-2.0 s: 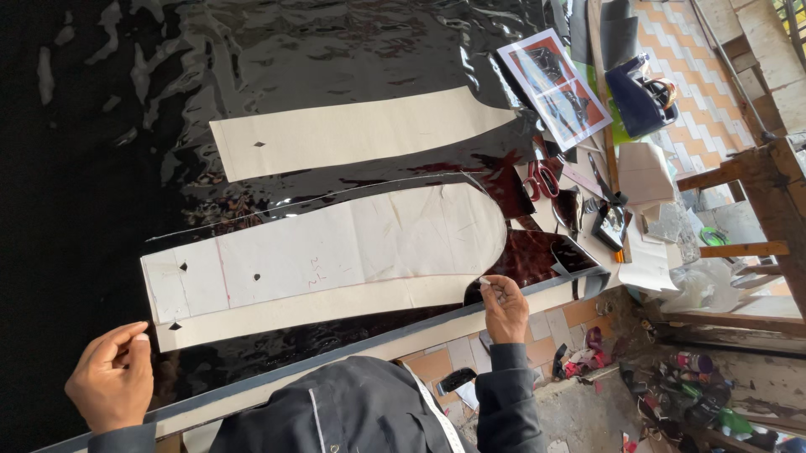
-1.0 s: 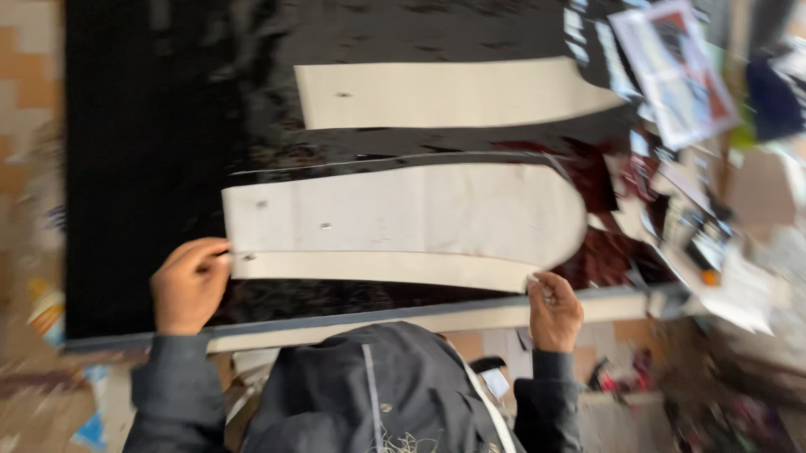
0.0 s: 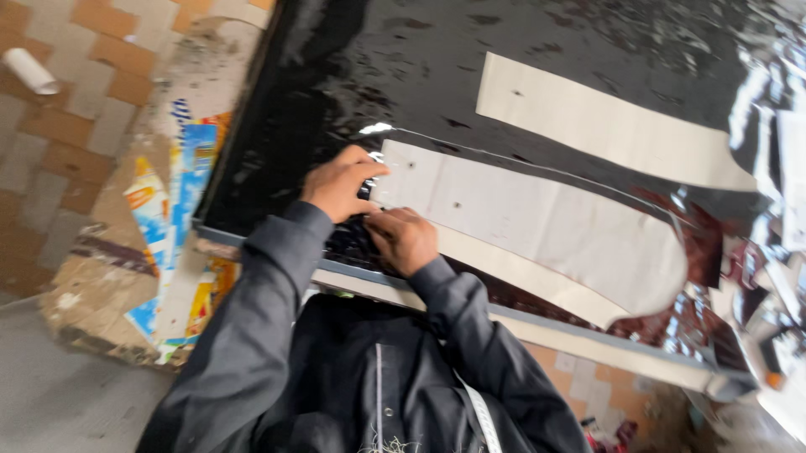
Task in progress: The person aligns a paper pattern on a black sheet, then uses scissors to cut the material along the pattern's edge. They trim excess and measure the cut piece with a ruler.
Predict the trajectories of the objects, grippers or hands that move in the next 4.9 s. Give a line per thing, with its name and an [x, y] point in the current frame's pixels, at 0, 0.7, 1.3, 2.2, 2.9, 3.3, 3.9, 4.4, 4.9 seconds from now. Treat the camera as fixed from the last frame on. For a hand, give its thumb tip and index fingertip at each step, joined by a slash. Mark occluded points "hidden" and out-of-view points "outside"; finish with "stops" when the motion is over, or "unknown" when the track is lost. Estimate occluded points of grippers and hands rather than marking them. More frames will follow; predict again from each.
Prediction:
narrow cream paper pattern: [611, 126] [611, 126] [611, 126] [611, 126] [611, 126] [611, 126] [611, 126] [610, 105] [541, 120]
white chalk piece: [375, 211] [518, 287] [633, 348] [410, 143] [396, 147] [390, 205] hidden hidden hidden
red-handled scissors: [746, 277] [746, 277] [746, 277] [746, 277] [746, 277] [746, 277] [746, 277] [765, 270] [786, 263]
left hand: [373, 209]/[385, 170] [354, 227]/[364, 180] [343, 209]/[362, 158] [461, 253]/[446, 194] [472, 253]/[441, 196] [477, 258]/[453, 202] [493, 125]/[472, 101] [525, 103]/[524, 75] [454, 104]/[450, 74]
right hand: [372, 229]/[368, 220] [510, 302]/[510, 292] [631, 353]/[636, 338] [412, 147]/[415, 141] [394, 149]/[396, 147] [401, 210]/[399, 204] [746, 222]/[733, 222] [779, 182]/[792, 155] [804, 199]/outside

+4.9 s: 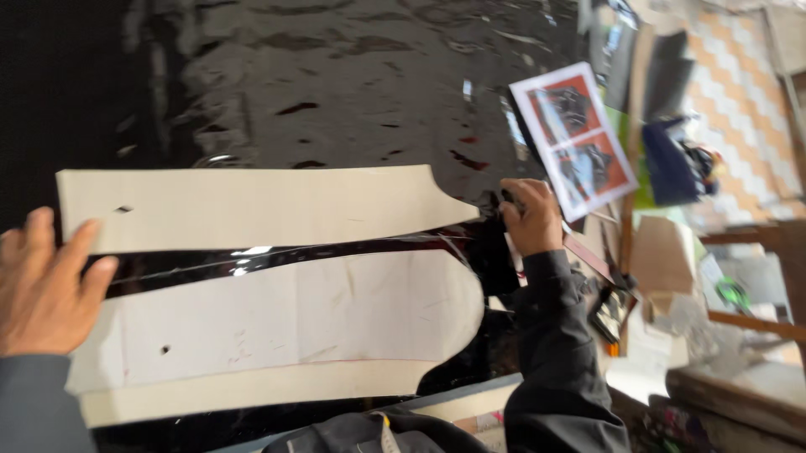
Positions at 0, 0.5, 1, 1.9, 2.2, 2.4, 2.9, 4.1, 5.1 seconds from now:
narrow cream paper pattern: [262, 208] [251, 208] [258, 205] [331, 197] [334, 199] [334, 199] [334, 199] [334, 199] [362, 199]
printed sheet of jacket photos: [573, 141] [573, 141] [580, 140] [582, 133] [576, 141] [583, 140] [579, 139] [566, 162] [559, 143]
red-handled scissors: [529, 266] [541, 246] [602, 256] [574, 250] stops
left hand: [109, 264]/[90, 233] [89, 263]/[69, 236] [85, 259]/[65, 241] [170, 253]/[139, 221] [174, 257]/[141, 224] [174, 265]/[140, 231] [173, 267]/[133, 232] [169, 254]/[127, 219] [189, 263]/[172, 233]
right hand: [505, 209]/[507, 185] [521, 241]/[548, 232] [574, 220]/[589, 225] [557, 184]/[547, 195] [542, 167]/[544, 180] [559, 169]/[552, 171] [557, 182]/[554, 196] [535, 194]/[544, 181] [525, 204]/[534, 198]

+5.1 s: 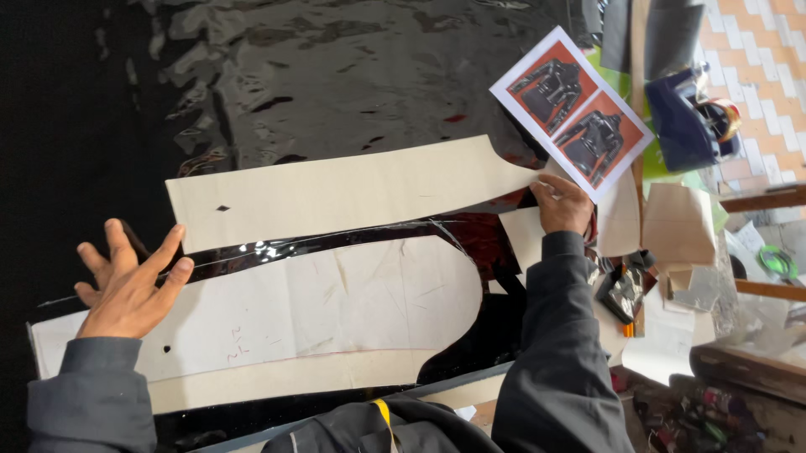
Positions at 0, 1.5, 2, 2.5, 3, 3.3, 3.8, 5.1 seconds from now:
narrow cream paper pattern: [355, 191] [329, 181] stops
white chalk piece: hidden hidden [277, 185] [132, 155] [129, 159] [180, 155] [395, 139] [508, 149]
left hand: [190, 266]/[177, 237] [205, 254]/[174, 222] [257, 235]/[221, 194] [278, 248]/[223, 191] [280, 247]/[229, 187] [282, 251]/[238, 189] [291, 255]/[256, 194] [305, 258]/[277, 204]
right hand: [533, 183]/[542, 176] [541, 188]/[542, 178] [273, 194]/[270, 184] [141, 158]/[124, 149] [130, 162]/[116, 153] [177, 161]/[164, 153] [388, 142]/[379, 134] [505, 153]/[505, 142]

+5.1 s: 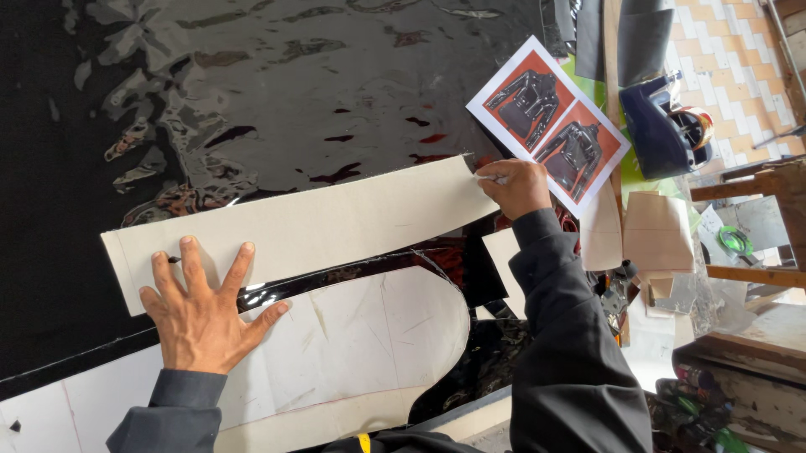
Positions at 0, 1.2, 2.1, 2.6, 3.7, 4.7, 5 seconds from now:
narrow cream paper pattern: [312, 229] [312, 229] [312, 229] [312, 229] [312, 229] [312, 229] [312, 211]
white chalk piece: [486, 177] [211, 312] [303, 283] hidden [102, 225] [403, 242] [515, 194]
left hand: [284, 310]/[249, 253] [105, 279]/[172, 253] [194, 241]/[230, 226] [126, 256]/[228, 235] [243, 260]/[183, 228] [220, 266]/[184, 222] [190, 264]/[182, 229]
right hand: [483, 182]/[482, 171] [219, 316]/[210, 309] [315, 283]/[304, 282] [505, 216]/[497, 209] [99, 222]/[98, 215] [406, 223]/[399, 220] [506, 195]/[517, 182]

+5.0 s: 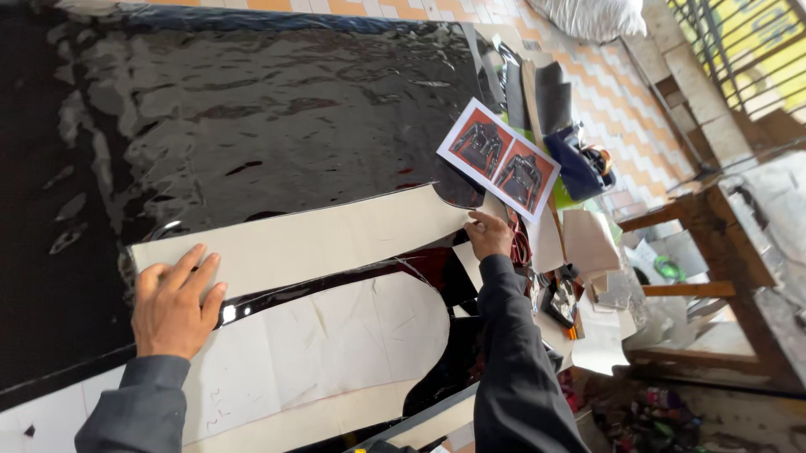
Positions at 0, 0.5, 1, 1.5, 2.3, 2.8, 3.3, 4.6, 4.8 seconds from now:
white chalk piece: [474, 221] hidden hidden hidden hidden hidden hidden hidden [436, 241]
left hand: [223, 288]/[217, 259] [179, 310]/[160, 282] [180, 313]/[146, 289] [135, 304]/[107, 275] [83, 322]/[51, 293] [158, 313]/[140, 295] [152, 314]/[137, 299] [117, 308]/[109, 294] [137, 308]/[154, 277]
right hand: [467, 223]/[473, 212] [467, 217]/[474, 209] [465, 214]/[472, 205] [482, 210]/[483, 204] [477, 226]/[476, 216] [472, 216]/[478, 213] [464, 215]/[470, 212] [477, 217]/[479, 209] [433, 247]/[432, 236]

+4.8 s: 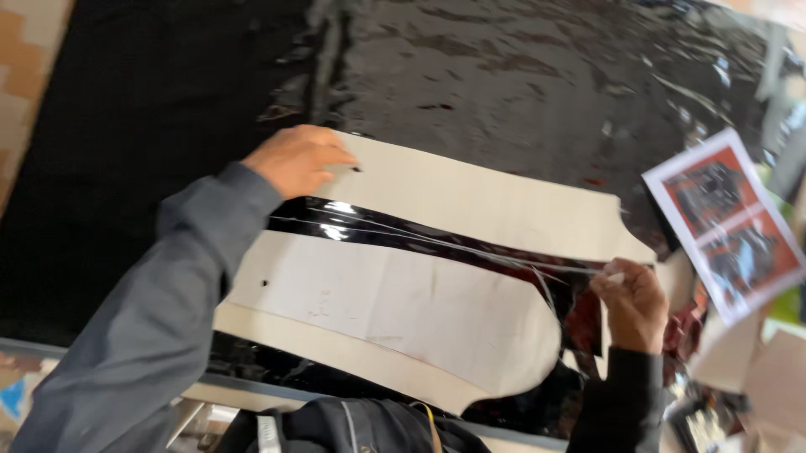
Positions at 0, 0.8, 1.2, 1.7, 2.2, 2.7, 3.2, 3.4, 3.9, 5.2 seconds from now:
narrow cream paper pattern: [472, 201] [472, 201] [472, 201] [472, 201] [472, 201] [472, 201] [489, 170] [454, 138] [236, 84] [321, 136]
white chalk piece: [609, 277] [317, 194] [377, 214] [456, 239] [598, 270] [692, 258] outside outside outside hidden
left hand: [329, 179]/[352, 161] [341, 159]/[374, 159] [366, 155]/[386, 158] [357, 150]/[396, 158] [319, 164]/[398, 158] [320, 161]/[393, 150] [343, 168]/[356, 128] [326, 156]/[321, 132] [190, 180]/[179, 147] [413, 433]/[411, 419]
right hand: [603, 280]/[608, 268] [318, 198]/[314, 188] [318, 196]/[314, 194] [455, 237]/[450, 229] [589, 268]/[586, 257] [685, 276]/[686, 264] outside/[575, 449] outside outside/[456, 451] [701, 369]/[713, 368]

